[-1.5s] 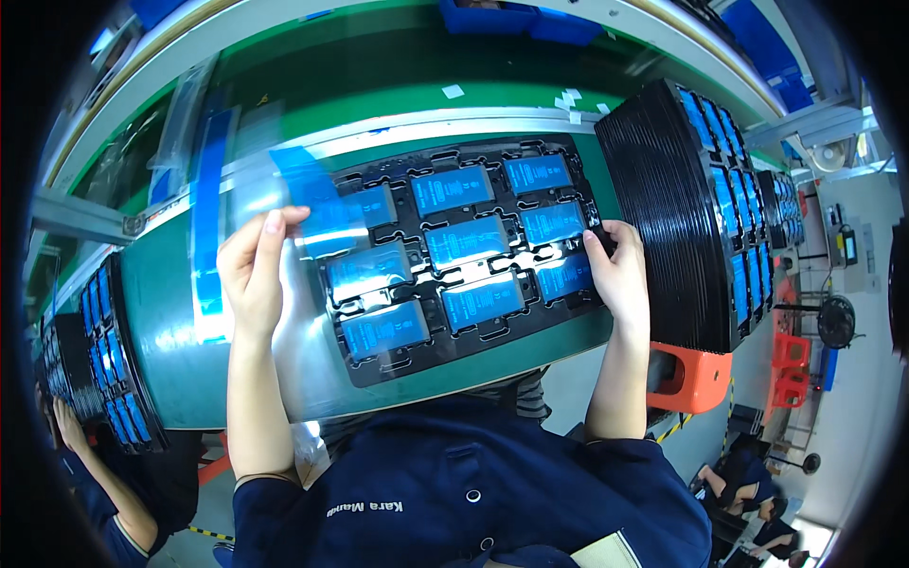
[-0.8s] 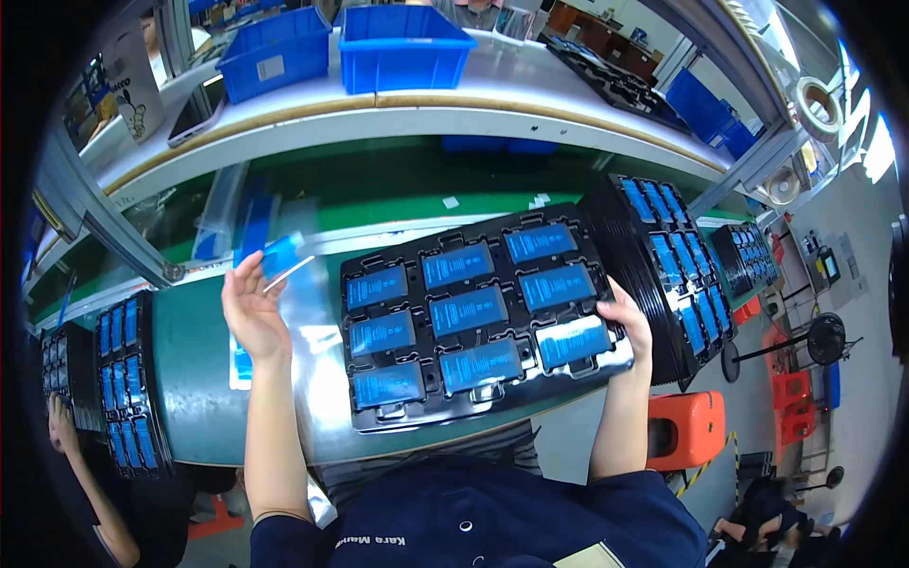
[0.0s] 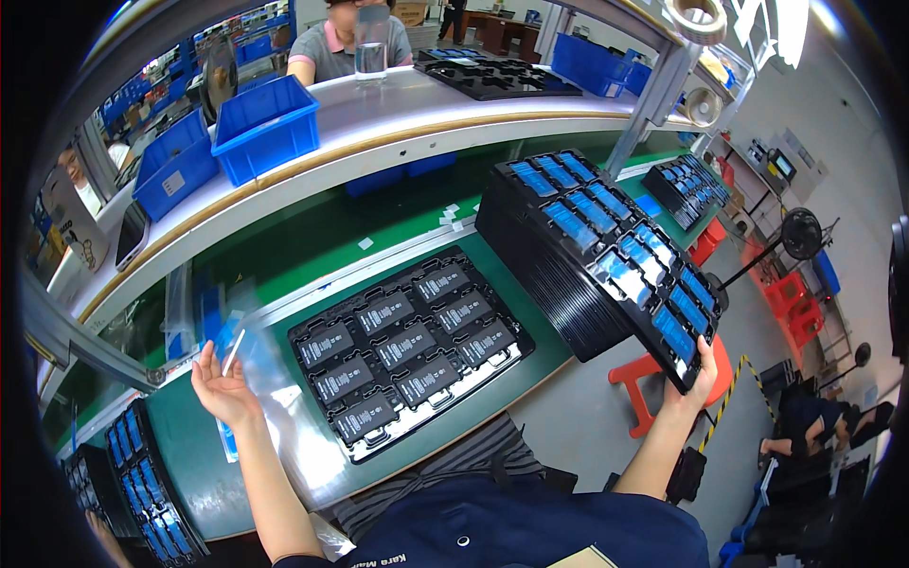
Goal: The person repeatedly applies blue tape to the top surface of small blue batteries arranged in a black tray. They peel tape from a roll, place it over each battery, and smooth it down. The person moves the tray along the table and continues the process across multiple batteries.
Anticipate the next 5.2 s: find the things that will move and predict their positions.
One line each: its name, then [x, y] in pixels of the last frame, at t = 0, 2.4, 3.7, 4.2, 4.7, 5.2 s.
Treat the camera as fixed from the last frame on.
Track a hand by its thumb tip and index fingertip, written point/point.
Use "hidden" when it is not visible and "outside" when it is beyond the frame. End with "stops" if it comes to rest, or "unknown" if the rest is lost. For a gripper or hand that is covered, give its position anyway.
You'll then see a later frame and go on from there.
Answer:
black battery tray: [611, 253] [591, 218] stops
clear backing sheet with blue films: [232, 338] [250, 333] [258, 340] [293, 315] [336, 359] [323, 355]
left hand: [192, 365]/[206, 344] [215, 350]/[235, 335] [239, 340]/[245, 333] [303, 367]/[281, 322] [325, 384]/[325, 340] [336, 377]/[326, 369]
right hand: [701, 339]/[700, 322] [634, 560]/outside unknown

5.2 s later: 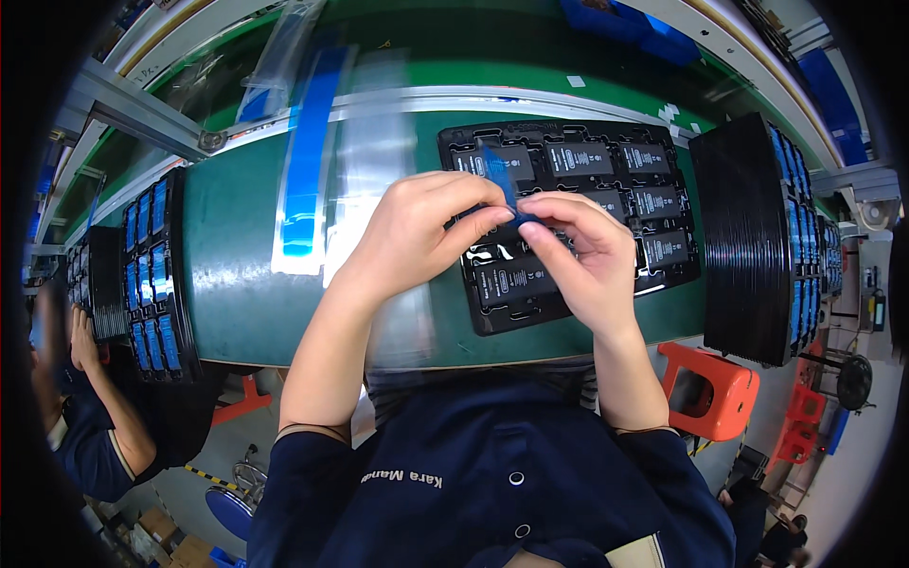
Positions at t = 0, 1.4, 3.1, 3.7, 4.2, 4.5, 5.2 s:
clear backing sheet with blue films: [497, 185] [243, 93] [475, 295] [366, 143] hidden hidden hidden
blue film piece: [514, 216] [516, 280] hidden [511, 279] stops
blue film piece: hidden hidden [490, 294] [548, 391] [511, 207] [508, 223] [506, 225]
left hand: [498, 222]/[492, 205] [339, 110]/[267, 79] [491, 280]/[495, 279] [357, 131]/[354, 139] [396, 212]/[391, 148] [391, 237]/[410, 168] [428, 231]/[440, 208]
right hand: [527, 230]/[529, 210] [547, 270]/[550, 251] [530, 275]/[526, 261] [590, 343]/[589, 338] [545, 199]/[549, 175] [542, 214]/[546, 191] [536, 215]/[540, 194]

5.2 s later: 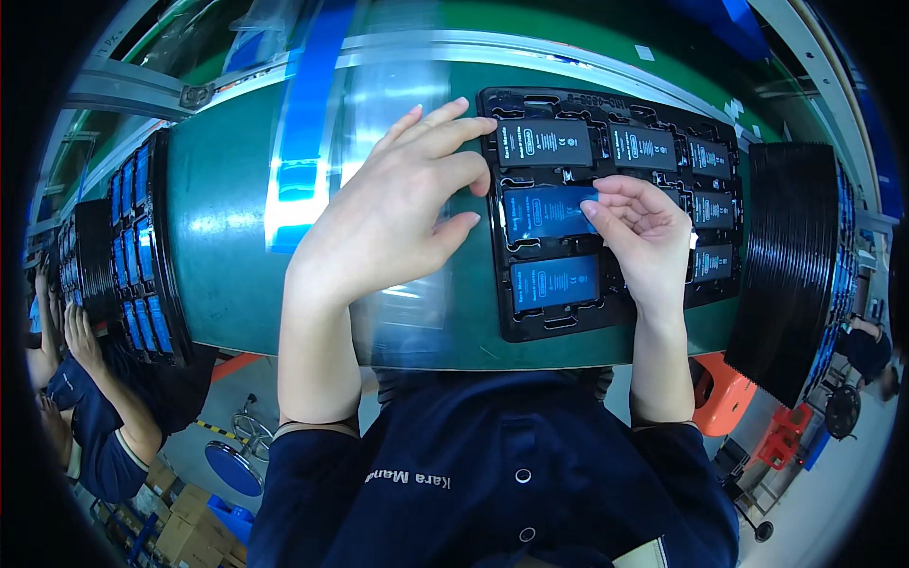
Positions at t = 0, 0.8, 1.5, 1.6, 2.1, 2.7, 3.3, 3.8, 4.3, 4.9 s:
clear backing sheet with blue films: [305, 142] [305, 152] [328, 54] [439, 57] [452, 97] [341, 71] [352, 70] [357, 73] [392, 74] [438, 142]
blue film piece: hidden hidden hidden hidden [485, 148] [552, 134] [544, 143] stops
left hand: [460, 215]/[478, 189] [295, 205]/[298, 131] [348, 102]/[340, 58] [411, 123]/[427, 83] [491, 186]/[486, 166] [359, 85]/[358, 69] [381, 97]/[375, 76] [386, 100]/[380, 77] [415, 111]/[405, 56] [500, 191]/[511, 137]
right hand: [588, 206]/[596, 181] [588, 217]/[591, 189] [563, 211]/[571, 181] [540, 198]/[548, 155] [530, 182]/[521, 160] [591, 126]/[594, 105] [582, 141]/[584, 117] [581, 140]/[583, 117] [578, 142]/[582, 118] [541, 182]/[533, 151]

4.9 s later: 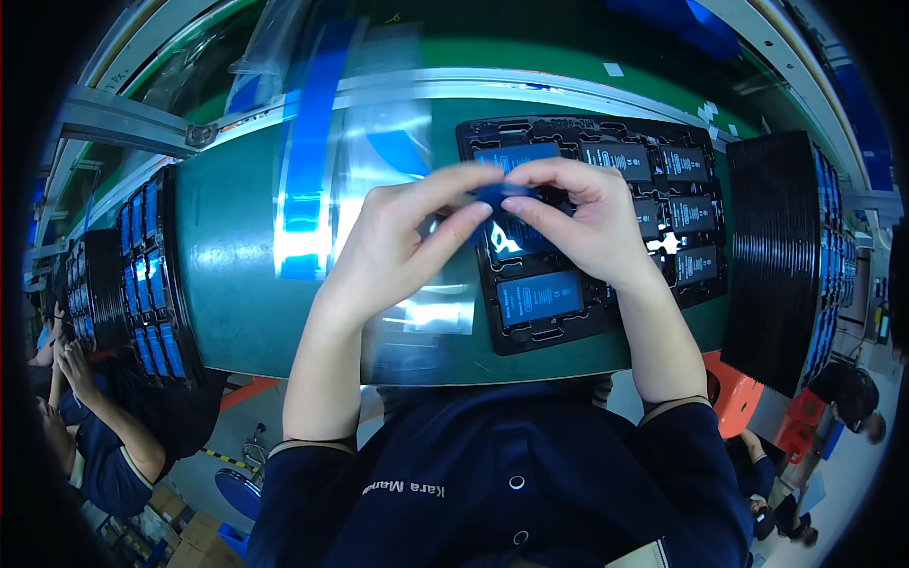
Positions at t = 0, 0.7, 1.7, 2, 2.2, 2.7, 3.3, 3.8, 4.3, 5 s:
clear backing sheet with blue films: [419, 177] [417, 183] [433, 187] [430, 191] [430, 192] [435, 191] [496, 207] [471, 241] [417, 227] [408, 197]
blue film piece: [497, 195] [612, 156] [611, 160] [611, 161] [608, 162] [607, 162] [617, 161] stops
blue film piece: hidden hidden hidden hidden hidden hidden hidden [482, 218] [594, 211] [617, 213]
left hand: [479, 217]/[486, 167] [403, 164]/[414, 171] [421, 182]/[423, 185] [427, 190]/[423, 188] [428, 192]/[424, 189] [437, 199]/[433, 186] [476, 269]/[496, 196] [432, 210]/[430, 199] [407, 199]/[402, 187] [345, 206]/[380, 163]
right hand: [517, 205]/[508, 178] [649, 155]/[647, 143] unknown

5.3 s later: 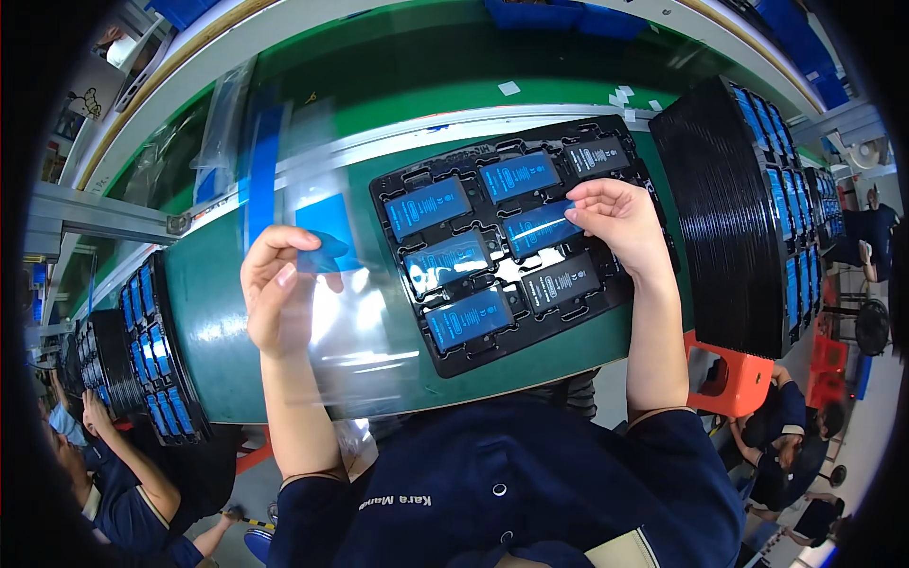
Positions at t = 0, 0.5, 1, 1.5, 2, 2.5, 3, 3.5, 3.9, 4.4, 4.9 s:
clear backing sheet with blue films: [334, 263] [339, 267] [348, 270] [417, 344] [420, 317] [430, 326] [427, 323] [357, 266] [366, 265] [375, 275] [372, 279]
blue film piece: hidden hidden hidden hidden [425, 315] [437, 324] [431, 321] [472, 415] [560, 288] stops
left hand: [287, 272]/[307, 235] [306, 275]/[316, 239] [310, 290]/[329, 253] [396, 351]/[398, 341] [411, 294]/[410, 263] [424, 300]/[418, 290] [410, 281]/[407, 286] [340, 229]/[344, 223] [343, 226]/[343, 222] [350, 227]/[350, 223] [353, 230]/[353, 225]

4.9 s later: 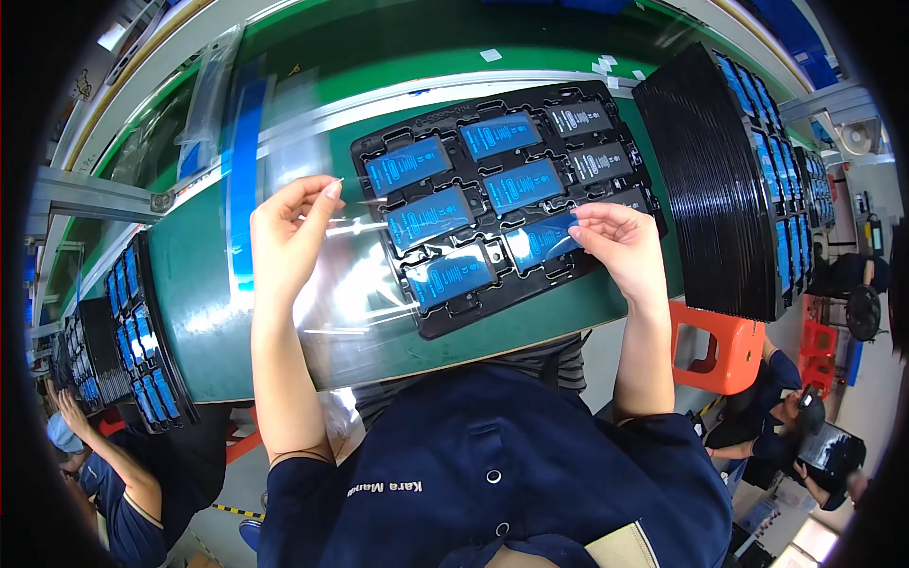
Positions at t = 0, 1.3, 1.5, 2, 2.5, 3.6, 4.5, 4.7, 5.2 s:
clear backing sheet with blue films: [355, 239] [294, 113] hidden hidden hidden hidden hidden hidden hidden
clear backing sheet with blue films: [244, 192] [244, 192] [244, 192] [237, 202] [321, 138] [388, 122] [407, 119] stops
left hand: [336, 189]/[337, 186] [274, 79]/[278, 88] [251, 104]/[254, 102] [250, 233]/[244, 200] [351, 188]/[353, 162] [412, 208]/[412, 203] [389, 202]/[402, 174] stops
right hand: [575, 233]/[575, 213] [619, 190]/[625, 180] [620, 190]/[626, 180] [620, 193]/[636, 172] [572, 214]/[582, 172] [618, 121]/[620, 107] [610, 126]/[612, 113] stops

